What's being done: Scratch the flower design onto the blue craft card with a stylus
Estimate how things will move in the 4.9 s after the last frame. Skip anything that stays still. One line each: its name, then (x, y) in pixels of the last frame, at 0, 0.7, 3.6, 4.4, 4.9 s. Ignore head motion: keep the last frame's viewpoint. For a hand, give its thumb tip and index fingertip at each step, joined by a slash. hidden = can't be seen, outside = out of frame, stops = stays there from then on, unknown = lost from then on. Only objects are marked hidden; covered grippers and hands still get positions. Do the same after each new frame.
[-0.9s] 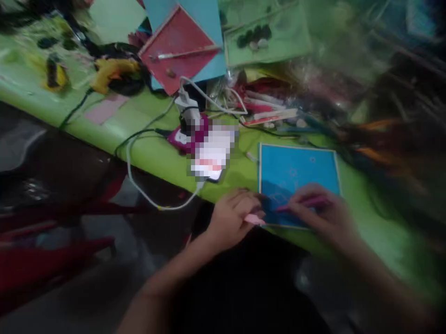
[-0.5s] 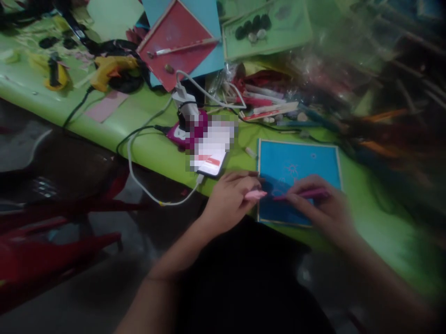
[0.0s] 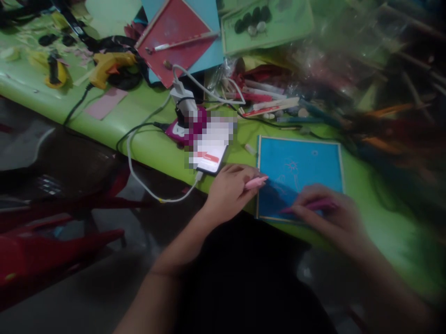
purple stylus pen: (310, 206) (326, 193) (368, 199) (363, 177) (347, 156)
left hand: (266, 182)/(263, 183) (263, 181)/(261, 182) (257, 179)/(260, 183) stops
right hand: (289, 206)/(293, 211) (314, 189)/(316, 191) (351, 193)/(354, 194) (352, 170)/(353, 177) (335, 151)/(340, 157)

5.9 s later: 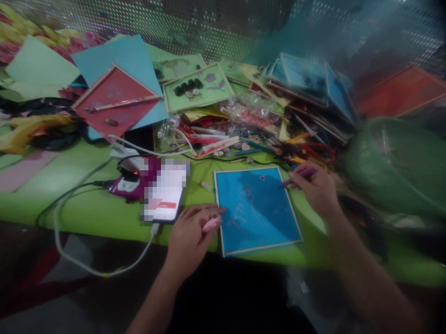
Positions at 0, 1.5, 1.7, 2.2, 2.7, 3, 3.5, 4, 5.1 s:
purple stylus pen: (299, 176) (281, 177) (279, 178) (295, 177) (295, 192) (291, 195) (288, 199) (289, 199) hidden
light pink pen: (211, 225) (212, 224) (210, 223) (207, 202) (225, 194) (235, 193) (239, 191) (247, 188) (209, 209)
left hand: (216, 218)/(224, 216) (218, 218)/(223, 218) (217, 218)/(221, 221) (228, 198)/(233, 190) (249, 192)/(238, 198) (261, 193)/(247, 199) (265, 190)/(253, 193) (275, 188)/(259, 191) (225, 200)/(221, 216)
right hand: (287, 171)/(293, 176) (267, 175)/(273, 178) (267, 176)/(272, 178) (305, 173)/(304, 171) (296, 192)/(294, 187) (289, 196)/(288, 193) (299, 193)/(292, 201) (293, 196)/(293, 200) unknown

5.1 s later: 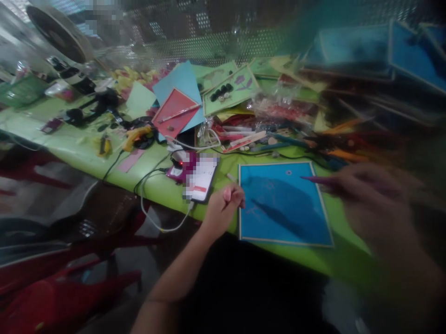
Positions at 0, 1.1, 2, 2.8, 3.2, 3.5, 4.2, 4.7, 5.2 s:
light pink pen: (228, 194) (227, 215) stops
left hand: (241, 187)/(240, 203) (238, 206)/(235, 216) stops

